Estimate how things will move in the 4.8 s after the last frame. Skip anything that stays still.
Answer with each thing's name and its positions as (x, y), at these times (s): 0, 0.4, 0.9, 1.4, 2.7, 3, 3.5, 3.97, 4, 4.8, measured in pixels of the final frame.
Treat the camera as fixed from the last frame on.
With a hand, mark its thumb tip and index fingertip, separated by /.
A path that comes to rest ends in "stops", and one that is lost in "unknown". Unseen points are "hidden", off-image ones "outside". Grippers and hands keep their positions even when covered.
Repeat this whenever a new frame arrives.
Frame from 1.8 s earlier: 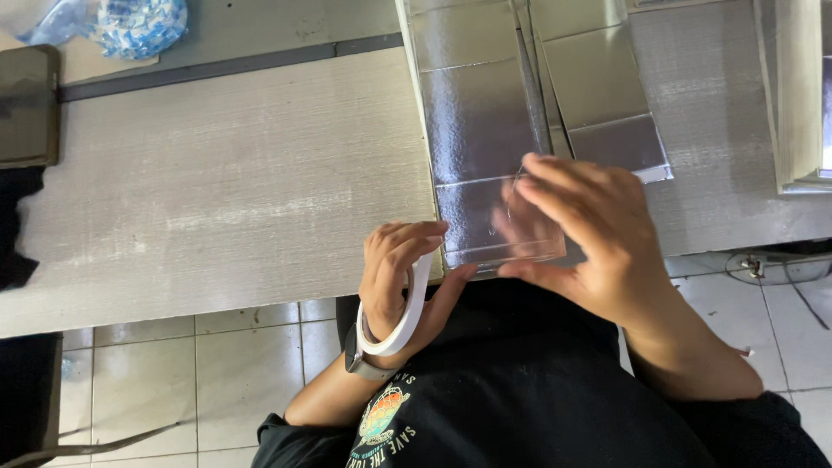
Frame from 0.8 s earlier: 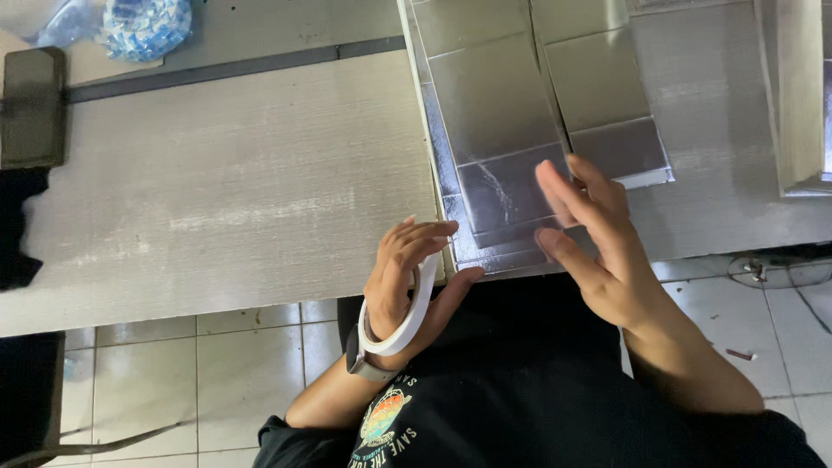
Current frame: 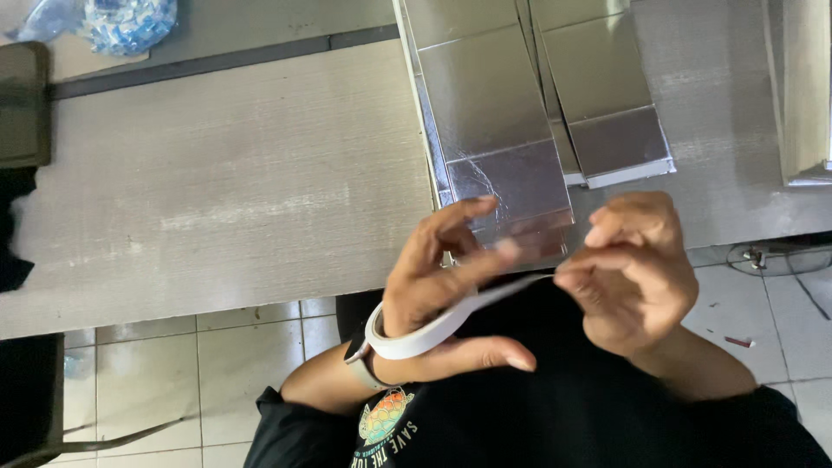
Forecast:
white tape roll: (416, 338) (388, 293) (389, 293) (390, 295) (366, 306) (308, 404) (375, 361) (380, 361) stops
silver creased cardboard sheet: (478, 72) (478, 72) (477, 74) (474, 78) (465, 80) (472, 73) (555, 53) (571, 48) (572, 47) (569, 58)
silver creased cardboard sheet: hidden hidden hidden hidden hidden hidden (453, 94) (453, 94) (453, 94) (555, 84)
left hand: (521, 355)/(504, 255) (472, 230)/(469, 234) (473, 231)/(467, 236) (472, 232)/(466, 238) (443, 238)/(426, 254) (371, 331)/(374, 324) (477, 304)/(454, 289) (480, 299)/(459, 287) (480, 297)/(459, 288) (468, 298)/(449, 298)
right hand: (564, 280)/(569, 265) (557, 200)/(573, 218) (548, 203)/(567, 219) (545, 205)/(564, 219) (467, 228)/(434, 166) (479, 221)/(435, 165) (640, 148)/(656, 145) (645, 141)/(661, 141) (643, 141)/(659, 144) (618, 229)/(671, 169)

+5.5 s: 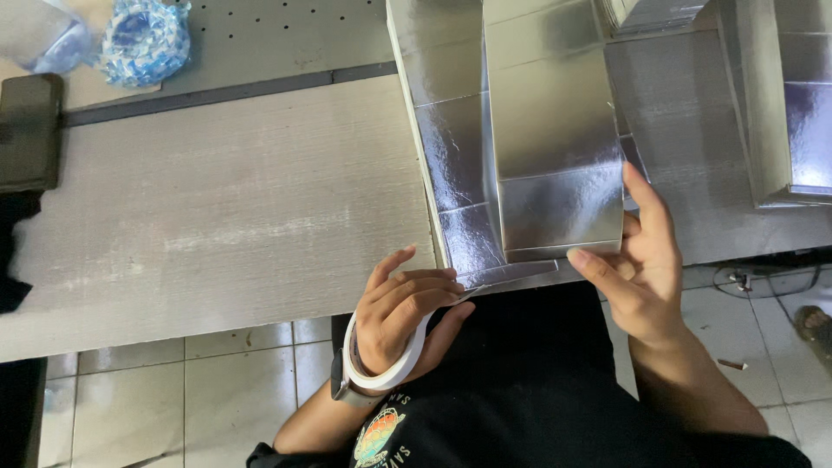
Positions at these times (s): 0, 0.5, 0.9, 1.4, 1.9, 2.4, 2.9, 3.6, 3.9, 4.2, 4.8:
white tape roll: (393, 371) (394, 370) (398, 377) (395, 328) (375, 303) (374, 304) (373, 304) (378, 310) (377, 312) (356, 408) (390, 452)
silver creased cardboard sheet: (549, 91) (482, 101) (467, 102) (467, 102) (470, 106) (468, 107) (467, 107) (468, 109) (466, 108) (468, 109) (480, 134)
left hand: (471, 300)/(457, 300) (471, 300)/(455, 300) (494, 318)/(473, 306) (486, 323)/(463, 249) (449, 251)/(451, 257) (446, 249)/(450, 257) (446, 251)/(448, 259) (449, 252)/(449, 262) (448, 256)/(447, 263) (408, 294)/(400, 306) (468, 353)/(462, 361)
right hand: (579, 259)/(629, 172) (541, 257)/(559, 189) (538, 283)/(541, 248) (574, 281)/(575, 279) (534, 234)/(552, 240) (533, 233)/(549, 239) (530, 235)/(548, 240) (510, 250)/(492, 193) (460, 248)/(437, 193) (468, 247)/(429, 193) (509, 284)/(492, 265)

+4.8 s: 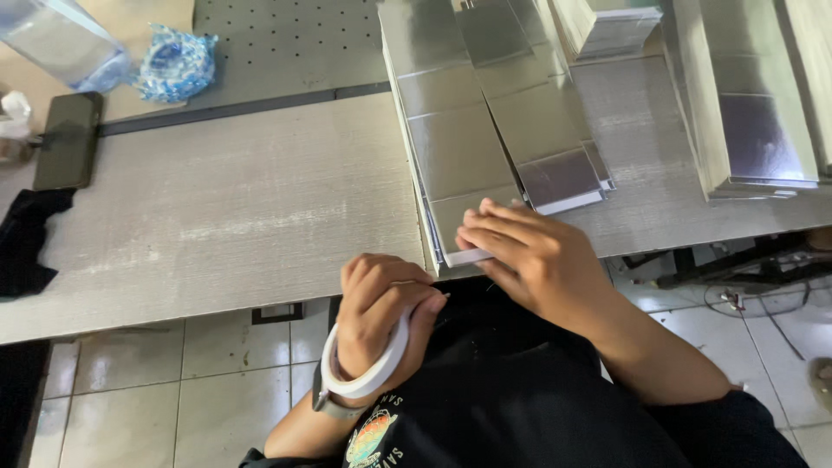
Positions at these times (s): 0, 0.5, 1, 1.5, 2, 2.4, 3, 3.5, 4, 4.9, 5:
white tape roll: (372, 372) (389, 359) (386, 338) (403, 332) (402, 295) (380, 286) (377, 290) (380, 296) (383, 303) (301, 365) (320, 359)
silver creased cardboard sheet: (450, 122) (548, 88) (541, 92) stops
left hand: (438, 291)/(434, 299) (458, 296)/(455, 298) (448, 272)/(429, 257) (482, 282)/(462, 259) (485, 294)/(456, 225) (453, 250)/(447, 247) (441, 246)/(440, 248) (442, 248)/(438, 251) (443, 250)/(438, 256) (353, 280)/(358, 300) (375, 283)/(379, 295)
right hand: (480, 251)/(465, 233) (581, 199)/(555, 187) (512, 256)/(523, 212) (512, 255)/(513, 233) (514, 251)/(521, 253) (509, 230)/(532, 246) (504, 231)/(525, 245) (504, 233)/(526, 246) (476, 226)/(479, 183) (447, 242)/(416, 190) (447, 247)/(433, 188)

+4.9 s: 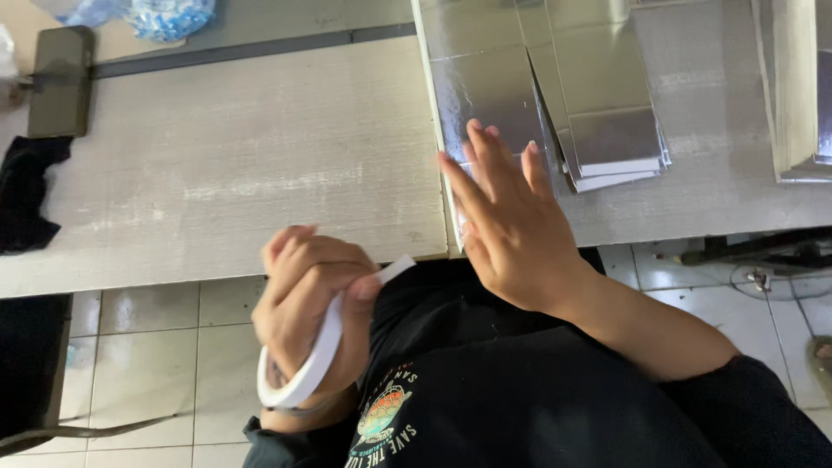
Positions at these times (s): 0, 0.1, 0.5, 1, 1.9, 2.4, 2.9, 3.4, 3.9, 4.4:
white tape roll: (309, 369) (331, 361) (384, 350) (391, 339) (399, 341) (401, 332) (400, 332) (401, 331) (403, 342) (419, 300)
silver creased cardboard sheet: (484, 78) (484, 78) (488, 71) (612, 32) (600, 49) stops
silver creased cardboard sheet: hidden hidden hidden (484, 77) (499, 53) (484, 67) (484, 70) (487, 69) (503, 60) (503, 60)
left hand: (370, 273)/(375, 292) (396, 276)/(399, 288) (474, 292)/(463, 300) (476, 281)/(466, 290) (489, 289)/(473, 285) (490, 279)/(470, 278) (488, 278)/(470, 279) (494, 282)/(471, 280) (494, 296)/(476, 287) (530, 313)/(525, 232)
right hand: (474, 220)/(443, 159) (476, 227)/(465, 158) (514, 244)/(502, 184) (625, 142)/(612, 151) (570, 187)/(575, 154) (554, 218)/(588, 145) (556, 215)/(591, 161) (524, 216)/(514, 219) (534, 248)/(510, 227) (565, 262)/(567, 263)

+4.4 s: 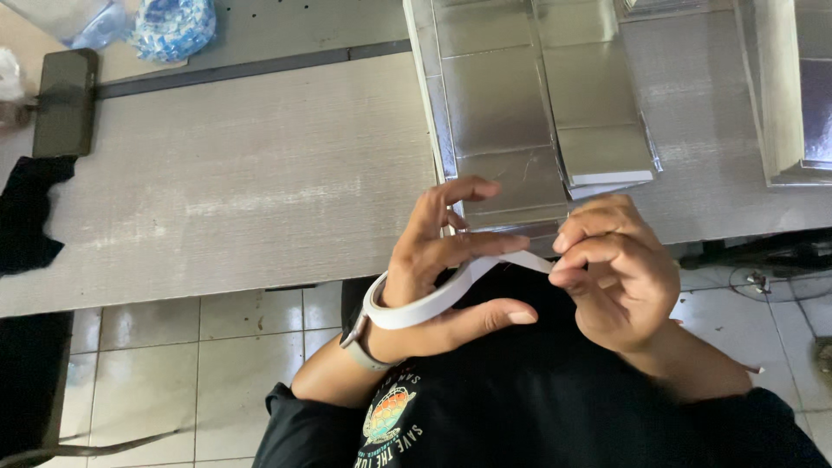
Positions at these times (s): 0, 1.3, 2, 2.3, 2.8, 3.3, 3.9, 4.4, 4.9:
white tape roll: (416, 307) (398, 249) (399, 250) (401, 254) (415, 291) (414, 292) (396, 369) (377, 355) (377, 342)
silver creased cardboard sheet: (493, 73) (493, 73) (493, 73) (493, 78) (485, 86) (485, 86) (482, 90) (491, 94) (589, 66)
left hand: (524, 318)/(518, 239) (473, 216)/(471, 220) (475, 215)/(469, 222) (475, 217)/(471, 224) (486, 227)/(479, 242) (478, 242)/(479, 243) (463, 269)/(451, 273) (448, 280)/(441, 288) (457, 287)/(445, 280)
right hand: (558, 268)/(560, 268) (540, 196)/(556, 210) (537, 200)/(554, 208) (537, 202)/(555, 209) (533, 227)/(560, 172) (496, 224)/(481, 172) (477, 227)/(444, 182) (533, 244)/(518, 220) (610, 187)/(581, 166)

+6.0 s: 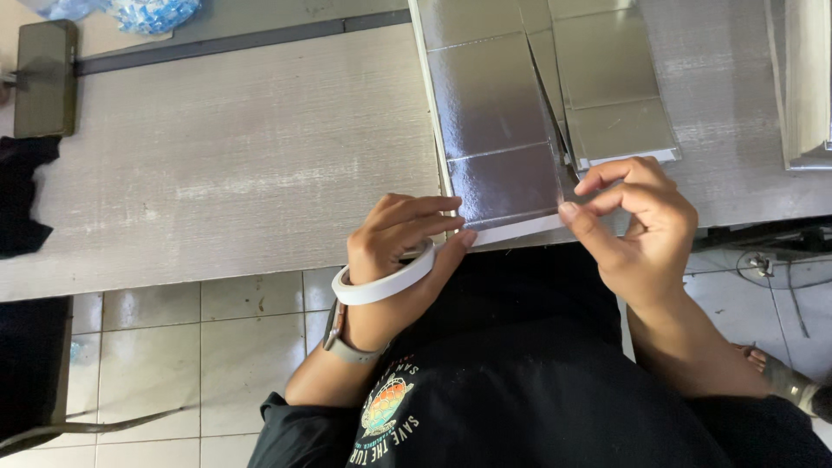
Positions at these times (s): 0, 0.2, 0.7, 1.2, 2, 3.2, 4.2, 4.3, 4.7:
white tape roll: (385, 281) (385, 277) (385, 274) (385, 274) (389, 280) (295, 404) (391, 344) (392, 344) (403, 346)
silver creased cardboard sheet: (482, 70) (482, 70) (482, 70) (482, 70) (482, 70) (482, 70) (596, 27) (614, 19) (614, 34)
left hand: (470, 231)/(465, 227) (466, 223)/(465, 229) (463, 223)/(462, 230) (463, 222)/(462, 230) (463, 224)/(458, 235) (348, 302)/(352, 307) (482, 284)/(467, 289) (483, 284)/(467, 289) (507, 304)/(485, 283)
right hand: (562, 198)/(582, 221) (550, 198)/(574, 219) (542, 201)/(565, 216) (541, 201)/(565, 217) (555, 206)/(578, 151) (476, 207)/(454, 149) (655, 133)/(657, 139) (652, 128)/(643, 144) (622, 186)/(604, 183)

